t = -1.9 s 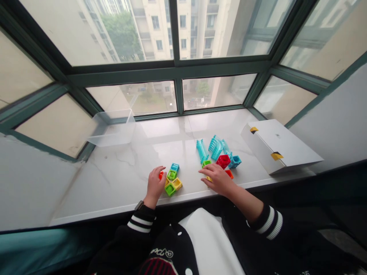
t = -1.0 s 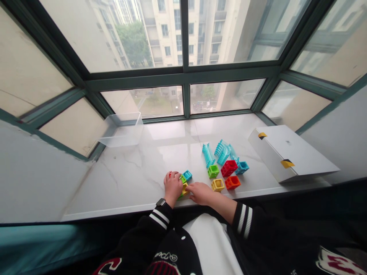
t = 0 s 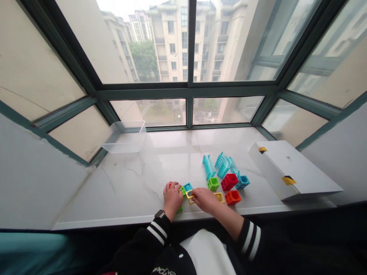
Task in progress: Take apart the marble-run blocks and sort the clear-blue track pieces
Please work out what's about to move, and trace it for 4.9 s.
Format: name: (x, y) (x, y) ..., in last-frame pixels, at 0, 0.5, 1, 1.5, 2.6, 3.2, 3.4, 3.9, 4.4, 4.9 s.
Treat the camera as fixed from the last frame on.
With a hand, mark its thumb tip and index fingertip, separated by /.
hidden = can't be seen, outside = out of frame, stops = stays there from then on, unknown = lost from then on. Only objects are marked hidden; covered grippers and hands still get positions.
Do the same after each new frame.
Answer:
yellow cube block: (190, 197) (195, 190) (199, 185) (201, 187) (228, 188) (221, 193) stops
left hand: (179, 190)/(183, 187) (180, 189)/(182, 187) (191, 184)/(191, 177) (201, 191)/(199, 182) (218, 205)/(215, 189) (219, 203)/(217, 194) (221, 203)/(218, 192) (220, 203)/(217, 195) (219, 203)/(216, 196) (219, 203)/(217, 193)
right hand: (194, 197)/(192, 198) (198, 195)/(196, 189) (201, 191)/(199, 181) (203, 193)/(201, 180) (232, 193)/(228, 183) (226, 198)/(221, 187) (225, 198)/(220, 188) stops

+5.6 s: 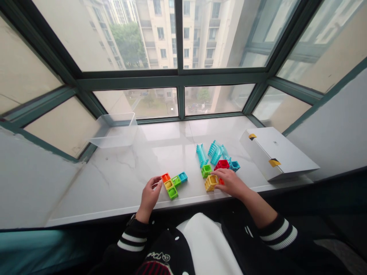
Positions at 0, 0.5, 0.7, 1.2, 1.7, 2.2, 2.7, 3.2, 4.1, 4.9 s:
green cube block: (173, 193) (173, 193) (173, 193) (176, 194) (184, 175) (187, 170) (200, 173) (214, 159) (208, 166) (208, 167)
left hand: (162, 182)/(161, 179) (168, 183)/(168, 177) (172, 181)/(174, 176) (175, 178)/(180, 175) (175, 176)/(178, 172) (186, 175)/(183, 165) (194, 173)/(198, 165) (203, 174)/(202, 164) (207, 174)/(206, 169) (207, 175)/(206, 168)
right hand: (215, 184)/(211, 175) (191, 186)/(186, 181) (182, 197)/(176, 189) (183, 202)/(179, 196) (191, 183)/(188, 177) (193, 183)/(187, 173) (205, 177)/(201, 164) (220, 163)/(213, 155) (211, 168)/(208, 162) (211, 169)/(208, 164)

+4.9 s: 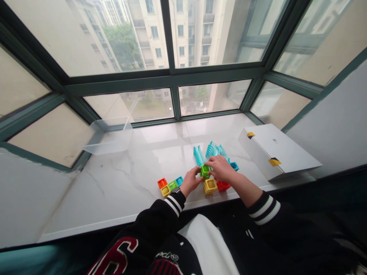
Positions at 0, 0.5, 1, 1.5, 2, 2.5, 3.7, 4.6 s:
left hand: (205, 178)/(204, 171) (205, 178)/(205, 168) (206, 179)/(204, 168) (205, 177)/(204, 168) (205, 177)/(204, 168) (185, 171)/(185, 165) (156, 190)/(157, 185) (171, 184)/(175, 184)
right hand: (209, 172)/(205, 167) (209, 172)/(206, 168) (209, 172)/(206, 168) (209, 173)/(206, 168) (209, 173)/(206, 168) (209, 172)/(205, 166) (203, 171)/(198, 164) (184, 195)/(179, 181)

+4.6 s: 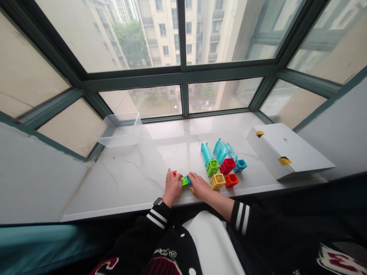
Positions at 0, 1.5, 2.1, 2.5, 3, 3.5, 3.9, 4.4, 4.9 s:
blue cube block: (189, 180) (216, 159) (257, 160) (253, 161) (241, 161) stops
right hand: (192, 188)/(187, 175) (211, 168)/(216, 152) (249, 164)/(253, 155) (251, 166)/(250, 155) (246, 166)/(238, 158) (243, 168)/(237, 159) stops

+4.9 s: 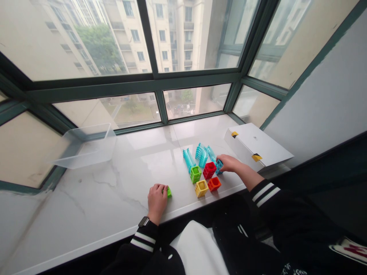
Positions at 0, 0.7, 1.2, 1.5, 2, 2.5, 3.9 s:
green cube block: (169, 192) (169, 192) (169, 192) (169, 192) (169, 192) (168, 192) (174, 180)
left hand: (165, 187)/(167, 190) (166, 187)/(167, 190) (166, 187)/(167, 190) (165, 188)/(167, 191) (162, 187)/(165, 191) (163, 187)/(165, 192) (161, 185)/(165, 182)
right hand: (222, 171)/(217, 163) (221, 170)/(216, 159) (222, 169)/(215, 159) (222, 169)/(214, 157) (188, 183)/(181, 178) (172, 207)/(168, 197) (178, 194)/(175, 178)

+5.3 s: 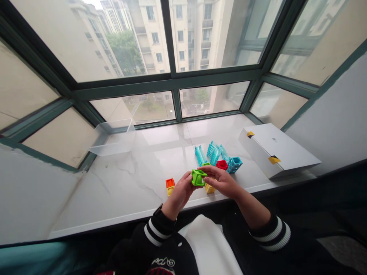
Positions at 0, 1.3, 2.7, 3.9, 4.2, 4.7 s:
green cube block: (198, 178) (207, 164) stops
left hand: (193, 175)/(198, 174) (205, 173)/(203, 160) (206, 172)/(204, 164) (192, 171)/(190, 166) (165, 180)/(164, 178) (177, 190)/(171, 182)
right hand: (205, 179)/(199, 169) (215, 166)/(207, 158) (213, 167)/(205, 159) (213, 167)/(205, 159) (213, 168)/(207, 156) (211, 172)/(208, 160)

